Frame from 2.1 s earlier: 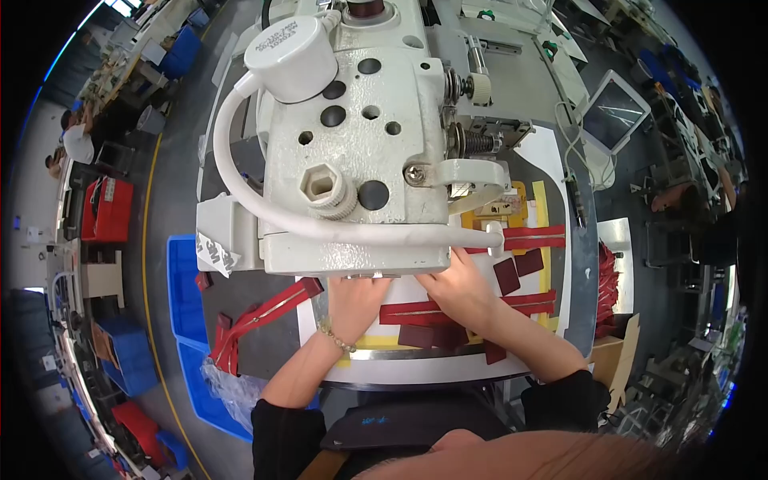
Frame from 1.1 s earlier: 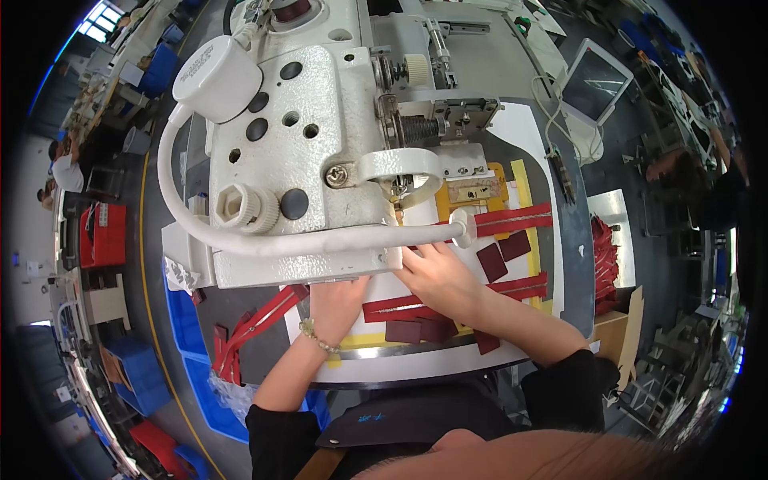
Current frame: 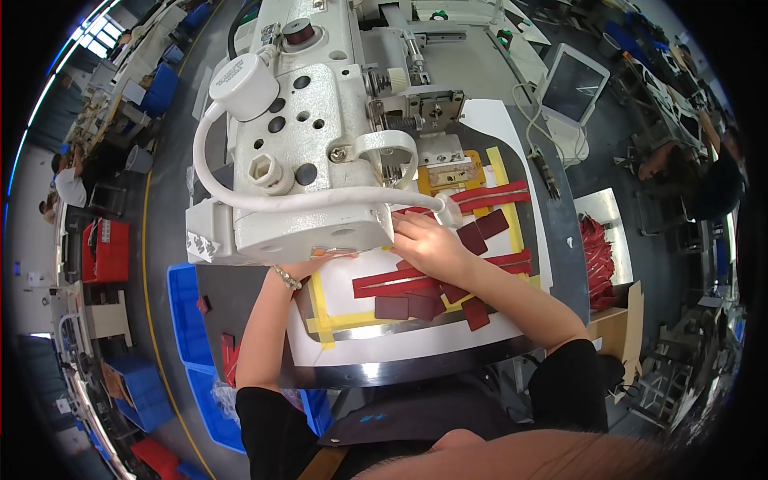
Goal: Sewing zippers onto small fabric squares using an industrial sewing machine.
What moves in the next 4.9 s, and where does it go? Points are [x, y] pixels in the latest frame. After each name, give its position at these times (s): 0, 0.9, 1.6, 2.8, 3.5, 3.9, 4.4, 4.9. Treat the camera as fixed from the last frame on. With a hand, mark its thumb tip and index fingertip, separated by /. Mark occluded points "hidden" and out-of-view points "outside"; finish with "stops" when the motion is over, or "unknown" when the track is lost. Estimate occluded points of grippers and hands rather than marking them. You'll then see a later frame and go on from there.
red zipper with fabric tab: [468, 200] [470, 209] [474, 222] [458, 238] [469, 235] [502, 235] [365, 372] [296, 335]
red zipper with fabric tab: [230, 358] [230, 358] [230, 358] [230, 358] [230, 358] [230, 358] [230, 358] [229, 326]
left hand: [353, 256]/[350, 227] [366, 264]/[347, 239] [372, 273]/[347, 244] [374, 276]/[354, 269] [367, 274]/[354, 260] [373, 277]/[373, 274] [311, 295]/[308, 295] [211, 330]/[203, 323]
right hand: [400, 251]/[399, 242] [403, 260]/[407, 250] [407, 222]/[409, 208] [409, 236]/[410, 234] [390, 245]/[390, 239] [457, 247]/[470, 238] [361, 389]/[345, 388] [294, 376]/[280, 348]

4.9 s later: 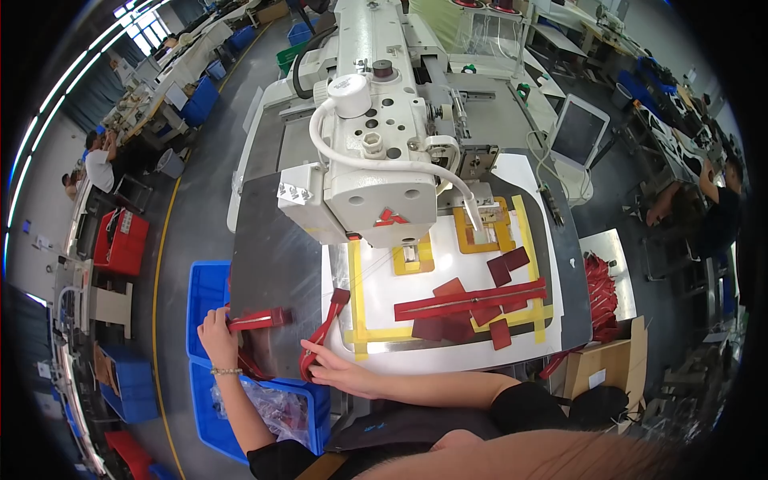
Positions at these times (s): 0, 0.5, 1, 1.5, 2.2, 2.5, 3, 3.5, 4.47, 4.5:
red zipper with fabric tab: [322, 332] [298, 334] [317, 336] stops
red zipper with fabric tab: [252, 320] [228, 321] [253, 311] stops
dark red fabric square: [500, 335] [500, 335] [500, 335] [500, 335] [490, 366] [489, 368] [474, 358] [458, 339] [454, 331] [454, 331]
left hand: [232, 321]/[226, 313] [199, 329]/[191, 314] [283, 317]/[283, 297] [457, 339]/[468, 319] [470, 379]/[487, 366] [474, 384]/[489, 377] [475, 373]/[474, 358] [454, 348]/[445, 344] [449, 332]/[434, 339] [450, 332]/[435, 340]
right hand: [314, 370]/[302, 345] [289, 383]/[280, 335] [368, 415]/[344, 405] [450, 399]/[443, 389] [500, 378]/[489, 391] [489, 357]/[488, 361] [476, 351]/[474, 351] [458, 350]/[457, 332] [458, 334]/[456, 334] [458, 334]/[456, 334]

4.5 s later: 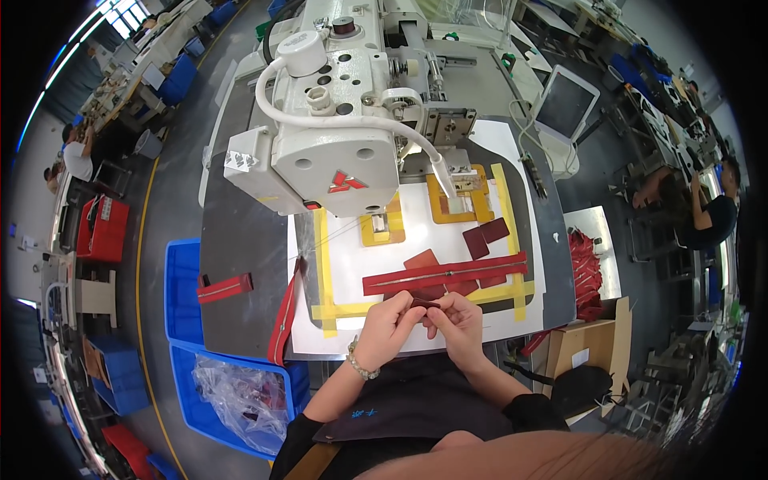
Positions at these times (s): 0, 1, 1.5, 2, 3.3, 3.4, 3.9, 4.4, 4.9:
dark red fabric square: [426, 306] [413, 304] [411, 303] [409, 303] [413, 300] [413, 299] [396, 285] [382, 226] [384, 225]
left hand: [422, 307]/[407, 315] [408, 310]/[389, 313] [402, 308]/[396, 305] [402, 308]/[395, 307] [409, 307]/[398, 316] [410, 307]/[397, 316] [392, 291]/[377, 294] [361, 254]/[372, 230] [369, 253]/[380, 230]
right hand: [431, 310]/[428, 309] [416, 313]/[415, 312] [413, 312]/[412, 309] [411, 313]/[411, 310] [415, 307]/[417, 311] [414, 307]/[416, 311] [400, 297]/[409, 297] [385, 220]/[392, 230] [388, 224]/[395, 233]

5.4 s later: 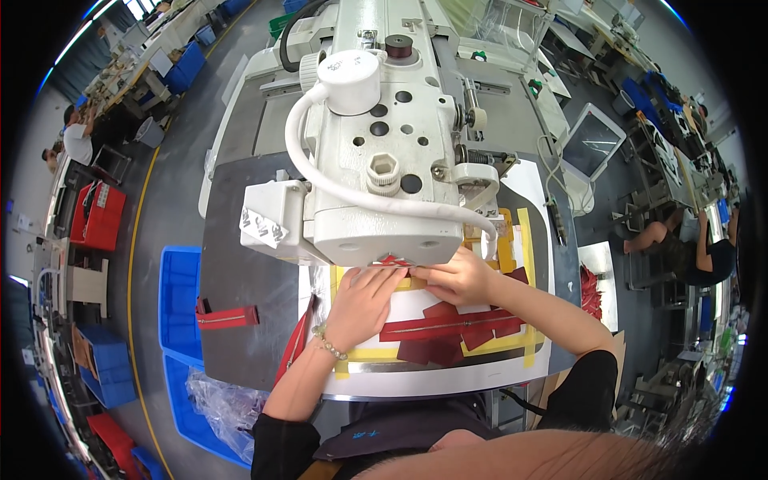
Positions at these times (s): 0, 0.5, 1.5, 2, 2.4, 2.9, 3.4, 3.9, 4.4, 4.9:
red zipper: [458, 324] [458, 324] [468, 321] [474, 275] [475, 272] [477, 263] [470, 265] [472, 262] [477, 266] [519, 266]
left hand: [387, 299]/[402, 270] [377, 300]/[389, 286] [396, 330]/[397, 324] [420, 298]/[431, 278] [441, 321]/[439, 286] [455, 321]/[453, 279] [451, 323]/[443, 278] [427, 334]/[439, 324] [420, 330]/[429, 317] [423, 333]/[422, 296]
right hand: [431, 285]/[418, 272] [438, 287]/[415, 274] [535, 316]/[539, 307] [541, 265]/[543, 262] [553, 268]/[558, 262] [551, 252]/[553, 246] [542, 257]/[541, 249] [461, 265]/[465, 258] [443, 256]/[450, 235] [459, 287]/[446, 275]

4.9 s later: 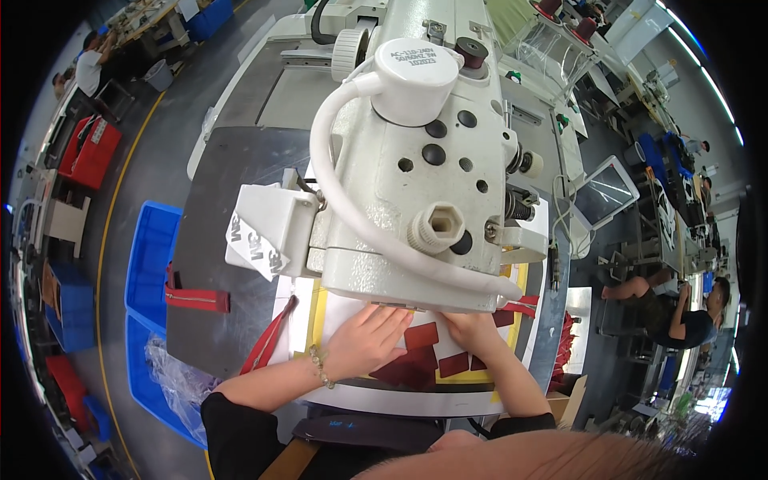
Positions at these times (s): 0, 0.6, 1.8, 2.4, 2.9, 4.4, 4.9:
red zipper: [510, 306] [522, 302] [517, 303] [526, 305] hidden [524, 302] [525, 303]
left hand: [400, 352]/[407, 316] [404, 361]/[414, 325] [387, 354]/[404, 329] [402, 359]/[408, 335] [401, 361]/[395, 343] [369, 313]/[376, 291] [365, 308]/[385, 288]
right hand: [444, 312]/[434, 298] [447, 314]/[437, 296] [439, 320]/[428, 302] [443, 310]/[433, 294] [447, 315]/[431, 297] [430, 319]/[419, 304] [429, 315]/[417, 303]

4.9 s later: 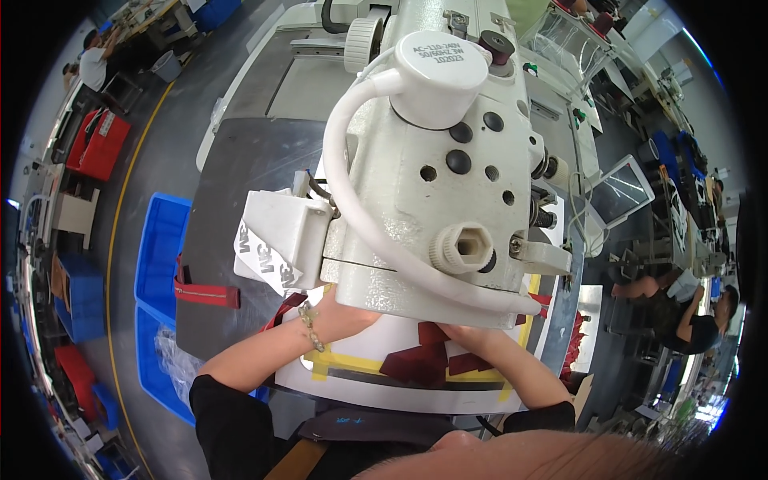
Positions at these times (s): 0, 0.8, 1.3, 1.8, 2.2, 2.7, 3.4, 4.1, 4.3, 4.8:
red zipper: [538, 304] [490, 295] [485, 294] [488, 290] [496, 291] [491, 288] [483, 274] [490, 269] [490, 269] [488, 290]
left hand: [377, 303]/[397, 284] [391, 302]/[403, 287] [379, 299]/[391, 278] [374, 301]/[380, 293] [373, 300]/[384, 287] [371, 296]/[387, 282] [366, 280]/[367, 260] [382, 277]/[384, 249] [381, 276]/[385, 252] [377, 295]/[374, 258]
right hand: [440, 312]/[429, 300] [417, 311]/[416, 288] [418, 308]/[415, 284] [417, 312]/[417, 299] [418, 309]/[417, 290] [419, 307]/[418, 290] [412, 297]/[412, 285] [418, 288]/[423, 279] [418, 287]/[423, 279] [421, 308]/[422, 298]

